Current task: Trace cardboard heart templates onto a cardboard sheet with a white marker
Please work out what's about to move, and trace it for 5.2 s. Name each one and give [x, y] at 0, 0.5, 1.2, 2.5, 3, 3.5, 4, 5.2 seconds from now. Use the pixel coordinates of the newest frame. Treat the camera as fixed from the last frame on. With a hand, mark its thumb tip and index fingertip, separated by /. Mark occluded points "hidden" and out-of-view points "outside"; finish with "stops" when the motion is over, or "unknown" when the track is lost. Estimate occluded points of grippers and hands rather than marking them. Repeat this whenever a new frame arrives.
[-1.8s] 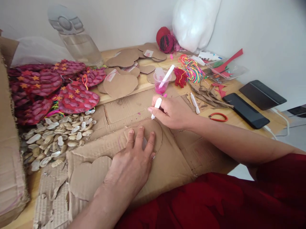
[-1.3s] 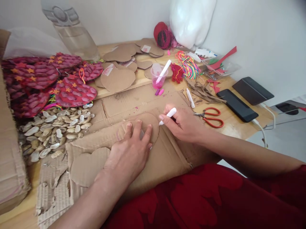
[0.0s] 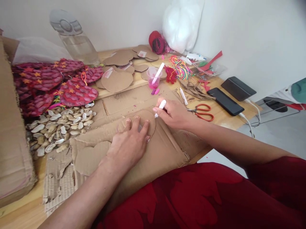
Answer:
white marker: [161, 107] [164, 111] [153, 109] [150, 111] [150, 111] [150, 111] [155, 104] [150, 112]
left hand: [146, 135]/[148, 121] [146, 135]/[148, 121] [145, 137]/[148, 122] [146, 137]/[148, 122] [145, 138]/[148, 122] [144, 139]/[148, 122] [143, 138]/[148, 122] [131, 127]/[139, 122]
right hand: [155, 110]/[159, 111] [158, 113]/[164, 119] [152, 120]/[146, 115] [152, 133]/[144, 113] [152, 133]/[144, 113] [151, 134]/[143, 114] [153, 121]/[149, 104] [148, 127]/[145, 117]

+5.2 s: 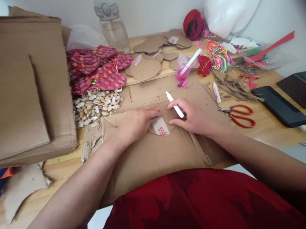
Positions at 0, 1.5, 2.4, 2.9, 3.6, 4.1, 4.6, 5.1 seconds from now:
white marker: [175, 105] [198, 106] [194, 110] [191, 121] [189, 116] [184, 129] [179, 131] [179, 135]
left hand: [152, 117]/[161, 114] [160, 119]/[169, 115] [161, 121]/[169, 114] stops
right hand: [170, 121]/[169, 110] [192, 105]/[189, 111] [186, 112]/[187, 117] [183, 123]/[185, 127] [178, 118]/[182, 122] [173, 129]/[177, 132] [169, 133]/[174, 136] [169, 134]/[174, 138]

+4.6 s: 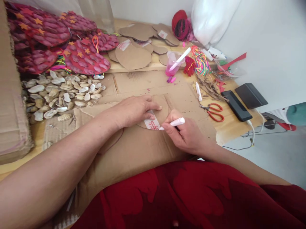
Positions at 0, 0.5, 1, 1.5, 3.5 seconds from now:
white marker: [173, 123] [173, 128] [178, 118] [178, 95] [157, 129]
right hand: [164, 126]/[167, 129] [164, 127]/[167, 131] [168, 119]/[172, 123] [170, 95]/[175, 100] [148, 132]/[152, 134]

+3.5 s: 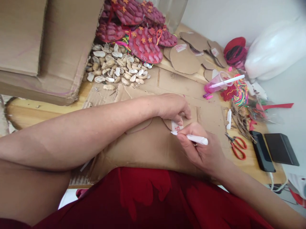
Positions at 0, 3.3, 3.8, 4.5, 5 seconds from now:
white marker: [190, 137] [180, 127] [211, 121] [213, 125] [211, 130]
right hand: [179, 136]/[181, 139] [168, 125]/[171, 130] [216, 119]/[207, 121] [223, 117]/[203, 122] [208, 128]/[202, 133]

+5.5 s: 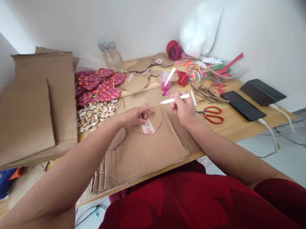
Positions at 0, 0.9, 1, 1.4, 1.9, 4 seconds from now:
white marker: [175, 99] [152, 121] [144, 122] [133, 123] [133, 126] [144, 127]
right hand: [176, 90]/[172, 98] [146, 121]/[151, 123] [138, 124]/[144, 125] [128, 127]/[132, 126] [128, 129]/[133, 128] [139, 131]/[145, 130]

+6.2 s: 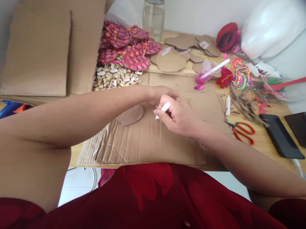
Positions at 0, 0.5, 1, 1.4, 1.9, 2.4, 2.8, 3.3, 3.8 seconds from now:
white marker: [163, 111] [216, 111] [219, 122] [208, 129] [208, 129] [176, 135] [145, 125] [130, 105] [152, 95]
large cardboard heart template with label: [167, 109] [167, 109] [167, 109] [169, 117] [154, 142] [149, 144] [136, 146] [137, 146] [135, 140]
small plain cardboard heart template: [130, 114] [130, 114] [130, 114] [130, 114] [130, 114] [130, 114] [130, 114] [125, 112] [134, 98]
right hand: [156, 112]/[163, 114] [211, 109]/[209, 116] [206, 131]/[206, 121] [194, 140]/[197, 128] [195, 138]/[198, 129] [159, 158]/[167, 139] [144, 145]/[137, 134] [129, 125]/[125, 111] [145, 107]/[145, 102]

